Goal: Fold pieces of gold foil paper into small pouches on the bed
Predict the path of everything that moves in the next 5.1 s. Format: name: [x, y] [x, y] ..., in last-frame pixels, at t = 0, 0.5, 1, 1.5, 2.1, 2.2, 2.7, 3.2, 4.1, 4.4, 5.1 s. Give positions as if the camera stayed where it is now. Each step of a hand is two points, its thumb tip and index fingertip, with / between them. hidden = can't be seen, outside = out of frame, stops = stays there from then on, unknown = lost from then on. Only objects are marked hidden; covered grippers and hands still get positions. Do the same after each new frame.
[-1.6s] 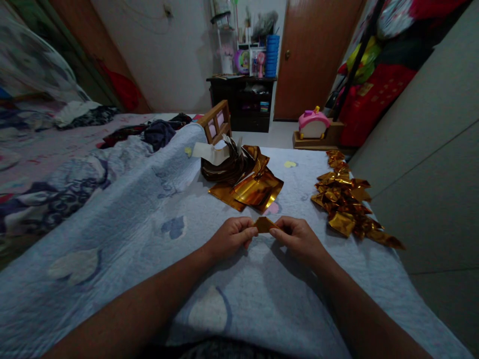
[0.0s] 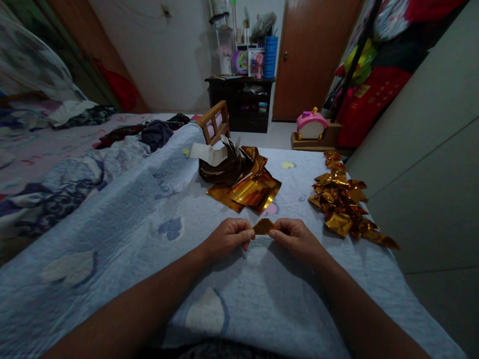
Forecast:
small folded gold foil pouch: [263, 226] [259, 229] [259, 226] [261, 224] [259, 228] [259, 229] [259, 230] [261, 232] [261, 243] [261, 234] [261, 233]
left hand: [257, 233]/[251, 243] [261, 236]/[254, 242] [259, 231]/[251, 238] [264, 241]/[260, 217] [258, 233]/[261, 226] [257, 235]/[261, 227] [253, 232]/[259, 230] [257, 232]/[261, 230] [255, 248]/[260, 240] [251, 236]/[257, 233] [252, 236]/[257, 236]
right hand: [268, 232]/[276, 240] [266, 236]/[271, 243] [275, 223]/[277, 230] [267, 226]/[270, 219] [266, 234]/[268, 229] [266, 233]/[268, 230] [270, 236]/[268, 236] [268, 235]/[271, 237] [267, 233]/[269, 243] [269, 240]/[264, 233] [271, 235]/[270, 239]

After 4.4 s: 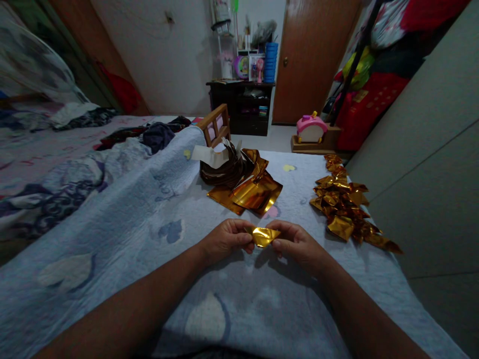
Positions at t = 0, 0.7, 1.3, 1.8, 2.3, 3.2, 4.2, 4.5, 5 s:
right hand: [271, 243]/[266, 236] [273, 238]/[272, 241] [272, 241]/[270, 241] [273, 241]/[272, 240] [271, 241]/[272, 240] [271, 242]/[274, 242] [272, 236]/[274, 231] [273, 227]/[274, 226] [272, 229]/[278, 232]

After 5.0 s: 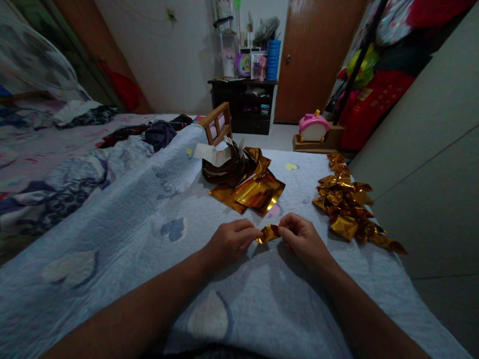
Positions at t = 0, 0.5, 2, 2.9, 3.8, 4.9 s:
small folded gold foil pouch: [269, 233] [318, 197] hidden hidden hidden hidden
left hand: [254, 237]/[263, 237] [250, 235]/[261, 221] [252, 224]/[258, 205] [258, 213]/[263, 200] [254, 204]/[259, 204] [248, 199]/[248, 194]
right hand: [275, 228]/[280, 231] [318, 203]/[326, 203] [281, 222]/[279, 224] [280, 223]/[278, 222] [280, 224]/[276, 223] [281, 224]/[287, 201]

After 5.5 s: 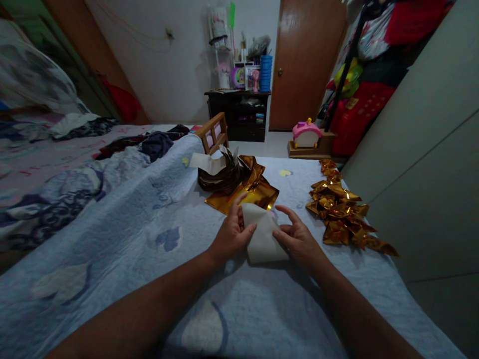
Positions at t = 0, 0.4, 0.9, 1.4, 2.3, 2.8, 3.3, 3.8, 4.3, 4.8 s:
gold foil sheet with white back: [263, 236] [264, 237] [267, 250] [263, 237] [263, 250] stops
left hand: [259, 224]/[251, 199] [255, 233]/[260, 219] [251, 266]/[272, 245] [253, 248]/[262, 248] [256, 248]/[255, 252] [253, 241]/[254, 241] [255, 242]/[256, 240] [254, 243]/[263, 225] [258, 238]/[259, 236] [259, 236]/[255, 236]
right hand: [272, 231]/[273, 212] [274, 234]/[270, 233] [273, 240]/[268, 235] [282, 244]/[273, 236] [273, 242]/[274, 248] [276, 242]/[275, 244] [275, 240]/[271, 235] [276, 241]/[272, 236] [271, 240]/[273, 243] [268, 238]/[272, 244]

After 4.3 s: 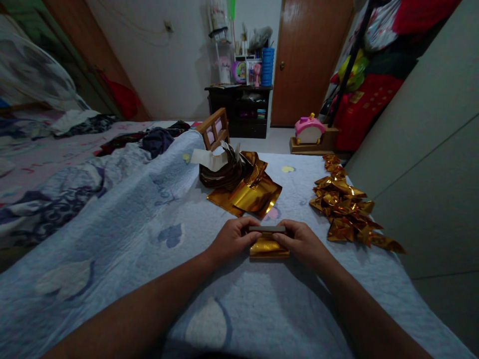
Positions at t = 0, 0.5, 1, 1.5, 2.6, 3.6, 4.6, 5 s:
left hand: [261, 235]/[262, 233] [262, 233]/[258, 233] [262, 231]/[257, 232] [260, 230]/[257, 232] [257, 229]/[257, 232] [252, 235]/[253, 240] [256, 247]/[267, 248] [262, 249]/[265, 247]
right hand: [274, 236]/[276, 240] [272, 235]/[276, 241] [272, 233]/[276, 244] [272, 235]/[274, 242] [273, 232]/[271, 239] [275, 235]/[276, 240] [269, 236]/[266, 243] [268, 243]/[267, 243]

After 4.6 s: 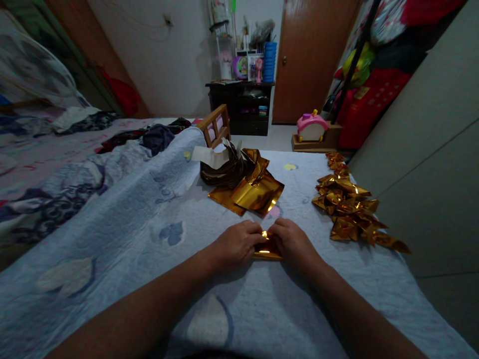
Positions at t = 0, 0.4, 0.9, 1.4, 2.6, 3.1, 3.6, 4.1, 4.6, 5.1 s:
gold foil sheet with white back: [266, 246] [265, 247] [263, 246] [264, 245] [268, 247] [265, 239] [263, 235] [267, 229] [263, 226] [266, 220]
left hand: [257, 245]/[269, 247] [263, 248]/[267, 246] [264, 261]/[269, 245] [265, 269]/[267, 243] [261, 263]/[267, 248] [264, 246]/[263, 246] [261, 243]/[265, 243] [255, 232]/[258, 236] [253, 232]/[259, 230] [251, 229]/[256, 228]
right hand: [271, 235]/[268, 242] [269, 241]/[269, 242] [266, 249]/[268, 244] [261, 253]/[269, 242] [278, 264]/[274, 248] [265, 247]/[263, 251] [265, 243]/[261, 244] [280, 230]/[277, 236] [278, 234]/[268, 226] [285, 227]/[279, 233]

